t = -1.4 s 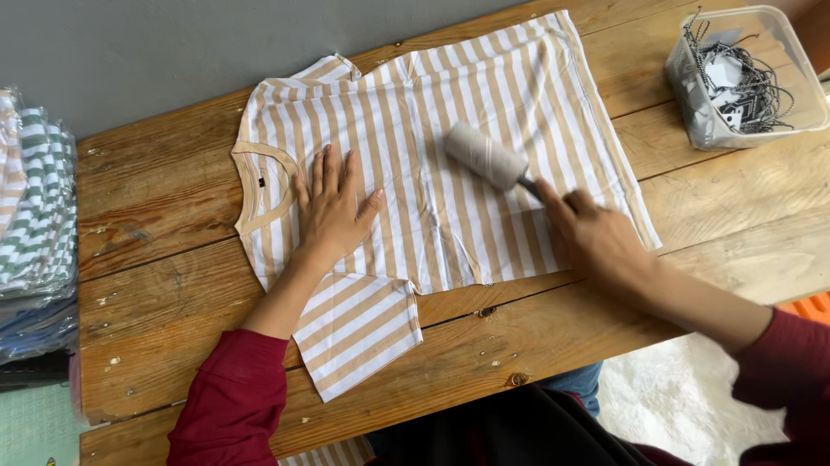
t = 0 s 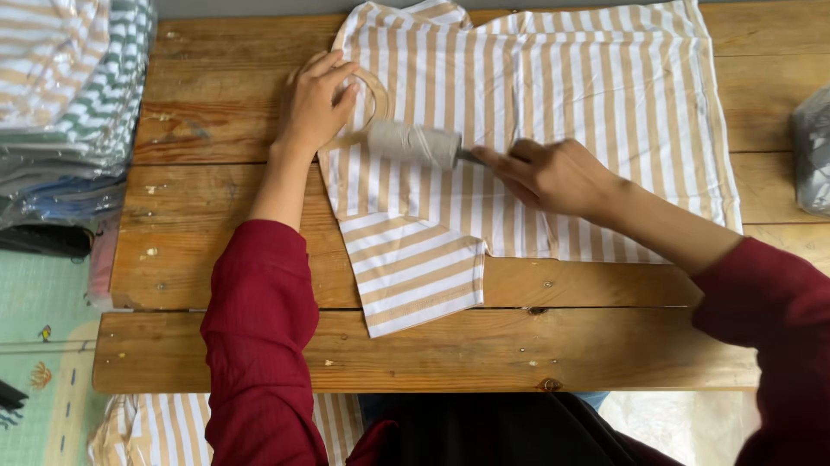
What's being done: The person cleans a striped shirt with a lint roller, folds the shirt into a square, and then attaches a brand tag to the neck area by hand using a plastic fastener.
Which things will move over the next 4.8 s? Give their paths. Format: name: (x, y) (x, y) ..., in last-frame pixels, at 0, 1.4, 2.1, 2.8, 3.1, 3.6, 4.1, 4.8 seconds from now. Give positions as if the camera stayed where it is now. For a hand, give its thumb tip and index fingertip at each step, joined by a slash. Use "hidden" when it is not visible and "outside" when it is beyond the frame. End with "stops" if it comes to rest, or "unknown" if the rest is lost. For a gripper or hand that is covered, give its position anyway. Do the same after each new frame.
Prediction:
beige and white striped T-shirt: (519, 140) (519, 140) (519, 140) (519, 140) (519, 140) (519, 140) (519, 140) (534, 230)
lint roller with gray handle: (425, 146) (729, 119) (539, 170) (689, 219) (650, 139) (773, 84) (761, 86) (761, 86)
left hand: (355, 86)/(357, 64) (469, 156)/(459, 103) (452, 140)/(446, 91) (449, 141)/(445, 92) (450, 141)/(445, 90) (449, 142)/(445, 92) (418, 235)/(409, 193) (234, 231)/(223, 211)
right hand: (497, 171)/(473, 143) (744, 194)/(748, 167) (601, 250)/(583, 206) (718, 320)/(720, 271) (682, 229)/(680, 172) (766, 128)/(782, 97) (703, 191)/(720, 176) outside

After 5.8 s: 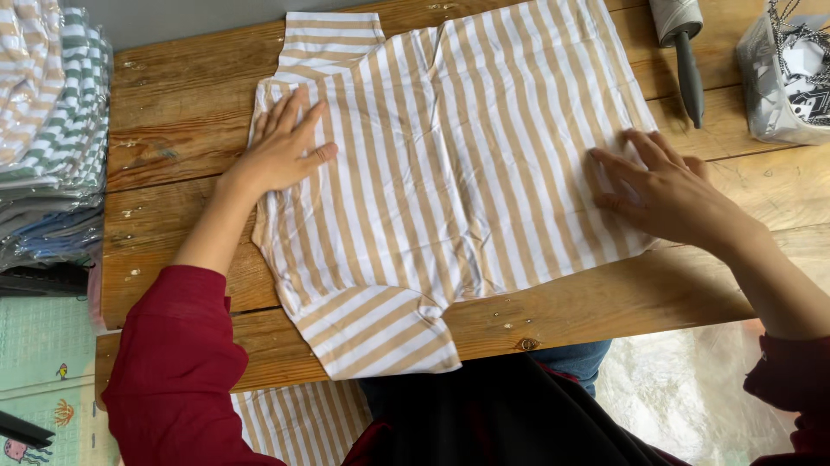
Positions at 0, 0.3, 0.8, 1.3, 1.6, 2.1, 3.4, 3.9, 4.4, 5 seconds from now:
beige and white striped T-shirt: (451, 168) (444, 155) (455, 148) (455, 148) (455, 148) (455, 148) (455, 148) (455, 148) (455, 148) (455, 155)
lint roller with gray handle: (678, 26) (678, 26) (678, 26) (624, 15) outside outside (560, 46) (415, 94) (354, 10) (360, 18)
left hand: (336, 146)/(321, 99) (338, 128)/(329, 85) (375, 125)/(360, 81) (426, 121)/(412, 67) (445, 102)/(427, 41) (446, 106)/(419, 37) (448, 98)/(431, 47) (348, 172)/(309, 123) (280, 70)/(263, 72) (302, 34)/(286, 21)
right hand: (602, 203)/(595, 149) (635, 209)/(634, 170) (676, 121)/(709, 68) (649, 81)/(670, 55) (606, 68)/(617, 43) (658, 54)/(664, 34) (614, 118)/(616, 78) (502, 130)/(470, 105) (426, 49)/(403, 19) (431, 50)/(411, 21)

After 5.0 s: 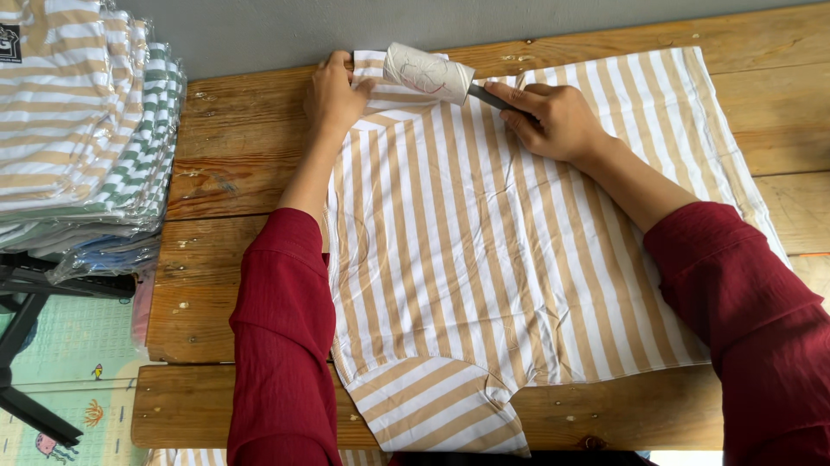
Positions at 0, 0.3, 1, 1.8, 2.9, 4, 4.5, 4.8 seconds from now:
beige and white striped T-shirt: (525, 227) (524, 226) (509, 174) stops
lint roller with gray handle: (437, 76) (435, 85) (433, 131) (437, 243) (479, 180) (457, 149) (456, 174) (496, 132)
left hand: (371, 82)/(357, 68) (347, 74)/(348, 51) (350, 156)/(345, 118) (369, 133)/(364, 100) (355, 115)/(359, 93) (332, 118)/(345, 105) (398, 136)/(391, 97) (395, 146)/(395, 108)
right hand: (509, 113)/(491, 84) (508, 122)/(487, 94) (521, 143)/(492, 124) (524, 258)/(501, 242) (568, 214)/(539, 195) (519, 187)/(499, 159) (517, 215)/(506, 180) (541, 196)/(530, 160)

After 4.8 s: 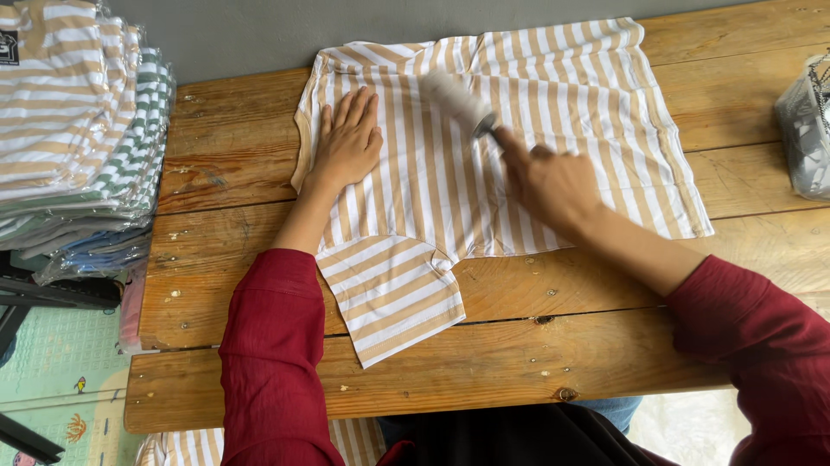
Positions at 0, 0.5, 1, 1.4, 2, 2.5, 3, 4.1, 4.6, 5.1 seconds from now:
lint roller with gray handle: (464, 106) (633, 63) (638, 123) (694, 185) (715, 90) (729, 20) (776, 31) stops
left hand: (375, 130)/(375, 97) (371, 143)/(371, 107) (373, 140)/(373, 106) (370, 140)/(369, 106) (370, 143)/(368, 110) (372, 139)/(374, 108) (374, 324)/(382, 289) (318, 243)/(318, 178) (348, 227)/(343, 172) (336, 108)/(321, 85)
right hand: (508, 165)/(496, 133) (646, 159)/(643, 136) (653, 212)/(647, 174) (697, 269)/(714, 229) (696, 171)/(706, 136) (722, 78)/(741, 79) (680, 260)/(656, 224) (686, 193)/(662, 184) (732, 132)/(728, 114) unknown

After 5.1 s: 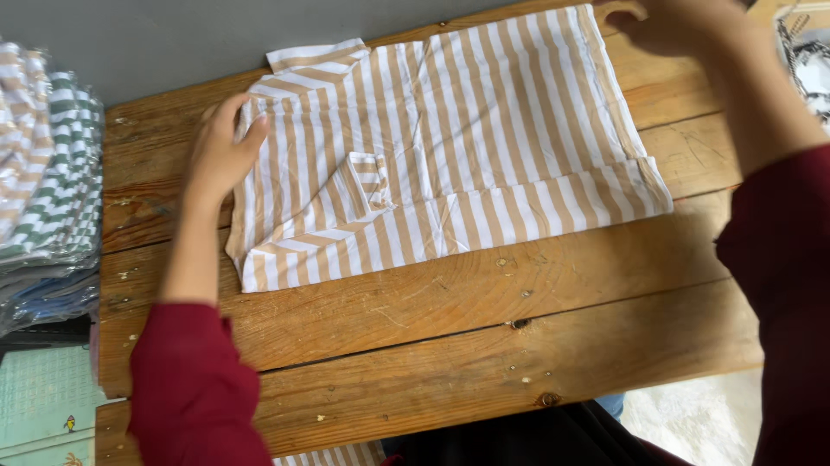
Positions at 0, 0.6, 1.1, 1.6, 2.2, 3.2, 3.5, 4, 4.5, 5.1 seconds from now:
beige and white striped T-shirt: (434, 153) (432, 159) (449, 171) (446, 171) (450, 171) (452, 166) (447, 169) (435, 172) stops
lint roller with gray handle: (725, 12) (725, 12) (725, 12) (725, 12) (725, 12) outside outside (431, 144) (554, 112) (489, 234)
left hand: (270, 125)/(252, 100) (248, 155)/(252, 144) (253, 139)/(253, 131) (301, 113)/(301, 114) (286, 165)/(263, 116) (251, 136)/(247, 132) (254, 126)/(242, 120) (245, 128)/(243, 132) (262, 146)/(241, 121) (249, 139)/(238, 129)

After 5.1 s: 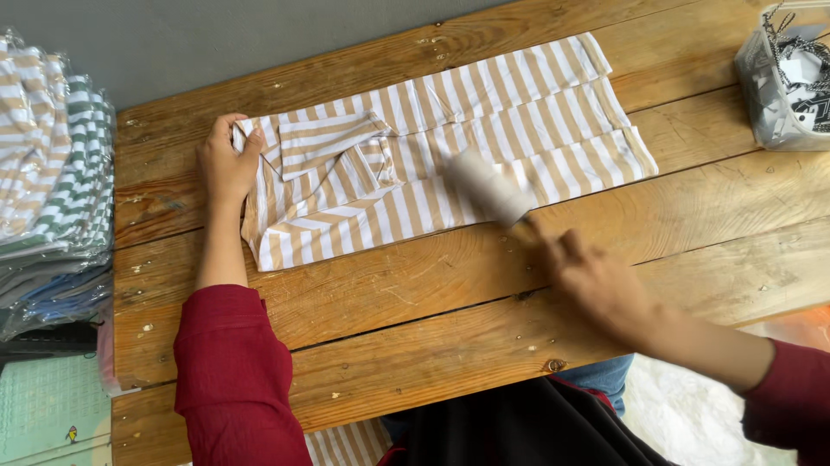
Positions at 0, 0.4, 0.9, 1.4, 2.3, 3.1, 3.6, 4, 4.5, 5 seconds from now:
beige and white striped T-shirt: (434, 155) (434, 155) (434, 155) (434, 155) (434, 155) (434, 155) (434, 155) (434, 155) (459, 140) (530, 127)
lint roller with gray handle: (493, 192) (595, 131) (610, 118) (689, 105) (316, 218) (452, 132) (565, 90) (690, 52) (683, 50) (683, 50)
left hand: (256, 131)/(245, 122) (255, 129)/(240, 113) (487, 240)/(490, 178) (486, 256)/(485, 192) (325, 315)/(315, 269) (352, 148)/(325, 122) (418, 126)/(394, 63) (566, 58)/(563, 36) (624, 13)/(631, 13) outside
right hand: (573, 261)/(536, 216) (639, 195)/(635, 154) (642, 192)/(638, 150) (706, 181)/(709, 138) (411, 239)/(378, 218) (513, 180)/(502, 142) (615, 149)/(609, 104) (692, 121)/(701, 82) (633, 158)/(670, 84) (759, 79)/(778, 27)

